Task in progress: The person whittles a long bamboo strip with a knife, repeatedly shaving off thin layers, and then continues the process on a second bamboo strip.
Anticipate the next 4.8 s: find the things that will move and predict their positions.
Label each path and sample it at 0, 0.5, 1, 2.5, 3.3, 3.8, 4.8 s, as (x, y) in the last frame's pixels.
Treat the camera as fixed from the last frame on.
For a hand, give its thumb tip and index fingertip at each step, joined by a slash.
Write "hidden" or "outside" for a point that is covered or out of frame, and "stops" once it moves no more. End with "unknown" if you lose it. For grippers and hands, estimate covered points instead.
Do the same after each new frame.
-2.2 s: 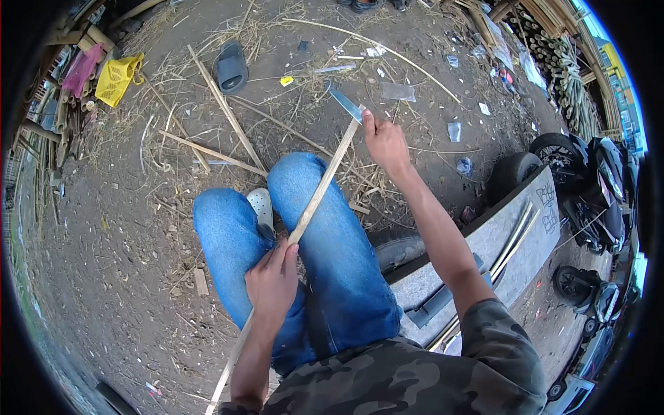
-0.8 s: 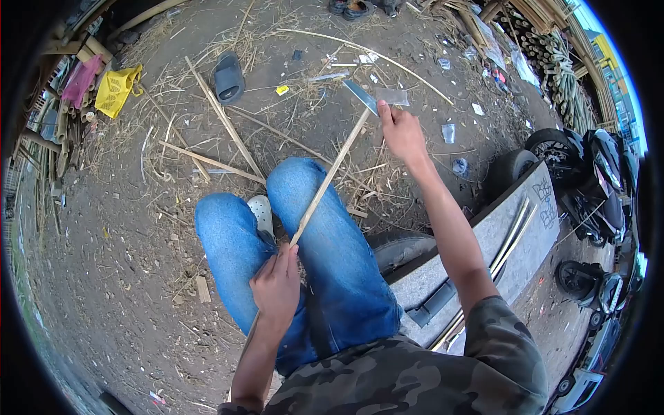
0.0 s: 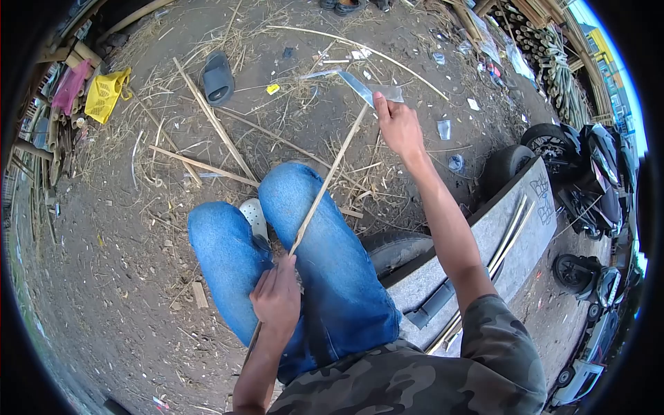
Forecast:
knife with blue handle: (372, 101) (358, 107) (351, 122) (341, 137) (366, 121) (313, 209) (354, 112)
right hand: (377, 93)/(381, 115) (363, 99)/(370, 123) (353, 117)/(365, 139) (345, 131)/(354, 154) (373, 112)/(376, 140) (318, 208)/(331, 220) (357, 109)/(360, 125)

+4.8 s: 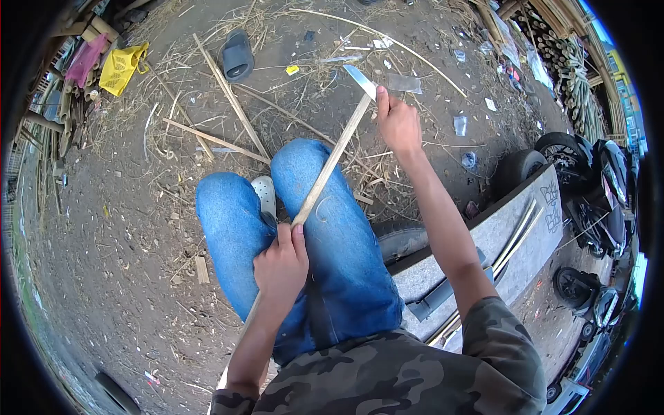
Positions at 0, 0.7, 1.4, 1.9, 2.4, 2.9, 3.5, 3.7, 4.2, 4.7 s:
knife with blue handle: (375, 94) (374, 88) (360, 105) (361, 95) (365, 86) (362, 92) (346, 126) (367, 92) (348, 135) (375, 96)
right hand: (378, 90)/(380, 108) (380, 82)/(383, 101) (366, 103)/(367, 121) (369, 84)/(374, 106) (370, 78)/(376, 103) (367, 85)/(373, 108) (353, 118)/(359, 142) (369, 91)/(376, 117) (355, 127)/(360, 150) (378, 98)/(382, 124)

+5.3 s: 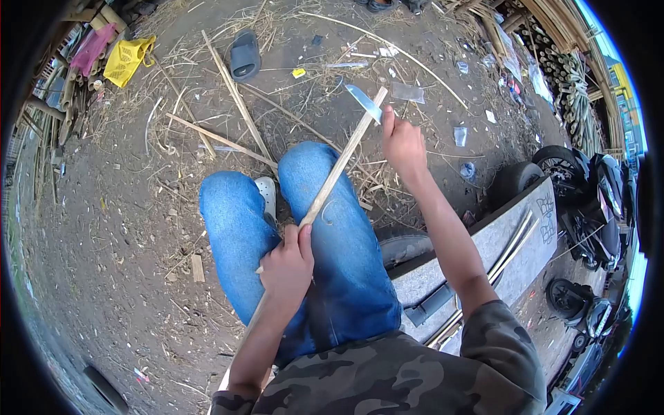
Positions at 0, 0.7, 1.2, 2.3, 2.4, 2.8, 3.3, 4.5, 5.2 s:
knife with blue handle: (379, 115) (355, 150) (372, 97) (346, 152) (344, 166) (375, 92) (361, 116) (378, 95) (360, 125)
right hand: (380, 116)/(381, 141) (360, 144)/(367, 159) (378, 87)/(384, 110) (353, 145)/(363, 169) (351, 154)/(361, 175) (380, 84)/(388, 107) (367, 111)/(375, 137) (385, 87)/(390, 113) (366, 120)/(373, 145)

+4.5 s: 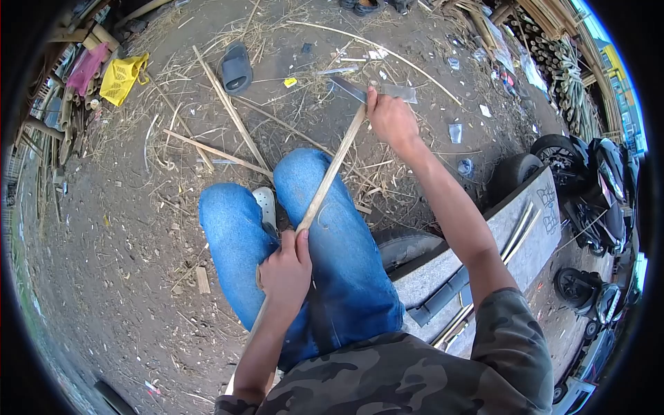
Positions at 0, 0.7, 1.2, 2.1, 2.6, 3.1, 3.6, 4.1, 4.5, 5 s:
long bamboo strip: (305, 224) (300, 228) (301, 228) (305, 232) (309, 240) stops
knife with blue handle: (365, 99) (349, 130) (354, 140) (358, 167) (369, 195) (360, 196) (366, 183) (358, 195) (370, 175) (383, 153)
left hand: (302, 233)/(295, 246) (299, 236)/(291, 249) (299, 236)/(291, 248) (301, 240)/(295, 255) (307, 249)/(298, 256) (306, 247)/(297, 259) (308, 247)/(298, 255) (307, 248)/(297, 257) (307, 248)/(297, 257) (312, 248)/(303, 257)
right hand: (370, 90)/(379, 116) (355, 125)/(363, 149) (360, 136)/(366, 159) (364, 174)/(371, 185) (374, 200)/(383, 206) (362, 204)/(379, 205) (365, 193)/(380, 198) (360, 206)/(378, 203) (370, 183)/(384, 185) (381, 160)/(395, 169)

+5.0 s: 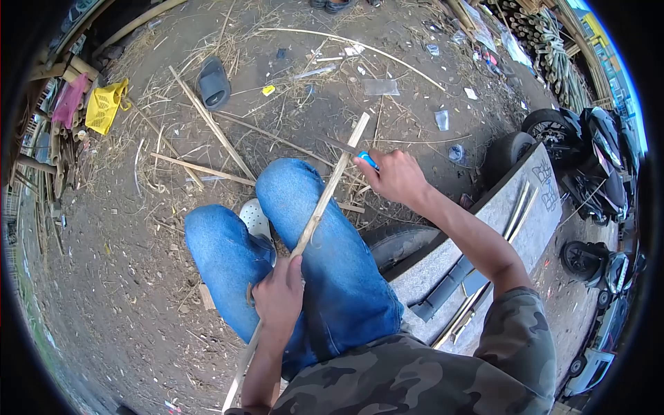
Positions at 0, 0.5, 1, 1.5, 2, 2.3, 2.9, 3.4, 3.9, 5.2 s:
knife with blue handle: (360, 155) (428, 118) (412, 112) (399, 129) (356, 175) (410, 120) (391, 128) (378, 146) (339, 203) (343, 210)
left hand: (298, 259)/(290, 269) (293, 266)/(288, 272) (296, 266)/(291, 271) (296, 266)/(291, 271) (296, 266)/(292, 273) (296, 269)/(290, 275) (295, 262)/(293, 272) (296, 260)/(295, 273) (302, 258)/(299, 275) (299, 260)/(303, 274)
right hand: (358, 162)/(376, 169) (422, 114)/(431, 132) (408, 117)/(421, 131) (398, 134)/(411, 149) (355, 185)/(373, 183) (404, 123)/(419, 137) (401, 126)/(396, 148) (385, 143)/(387, 159) (345, 199)/(344, 211) (347, 206)/(351, 217)

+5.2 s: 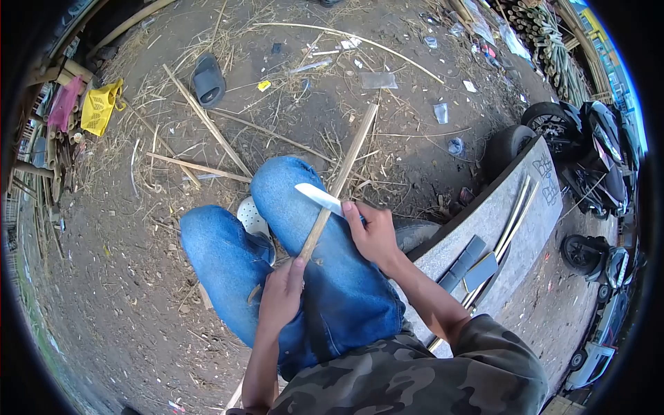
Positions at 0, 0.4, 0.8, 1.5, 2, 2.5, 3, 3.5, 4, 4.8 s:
long bamboo strip: (305, 254) (307, 253) (307, 253) (306, 253) (309, 251) (304, 241) (300, 209) (307, 176) stops
knife with blue handle: (341, 209) (373, 102) (400, 100) (352, 140) (327, 230) (342, 173) (330, 189) (323, 178) (332, 175) (329, 143)
left hand: (298, 260)/(302, 274) (303, 260)/(298, 276) (304, 261)/(299, 274) (304, 261)/(300, 274) (307, 260)/(302, 270) (300, 247)/(300, 265) (301, 216)/(295, 232) (302, 189)/(304, 188) (302, 194)/(303, 196) (303, 194)/(304, 187)
right hand: (345, 204)/(350, 215) (376, 101)/(384, 119) (408, 95)/(402, 127) (356, 139)/(364, 156) (330, 226)/(345, 239) (347, 170)/(359, 187) (329, 193)/(342, 206) (325, 182)/(335, 194) (330, 184)/(349, 173) (328, 145)/(339, 153)

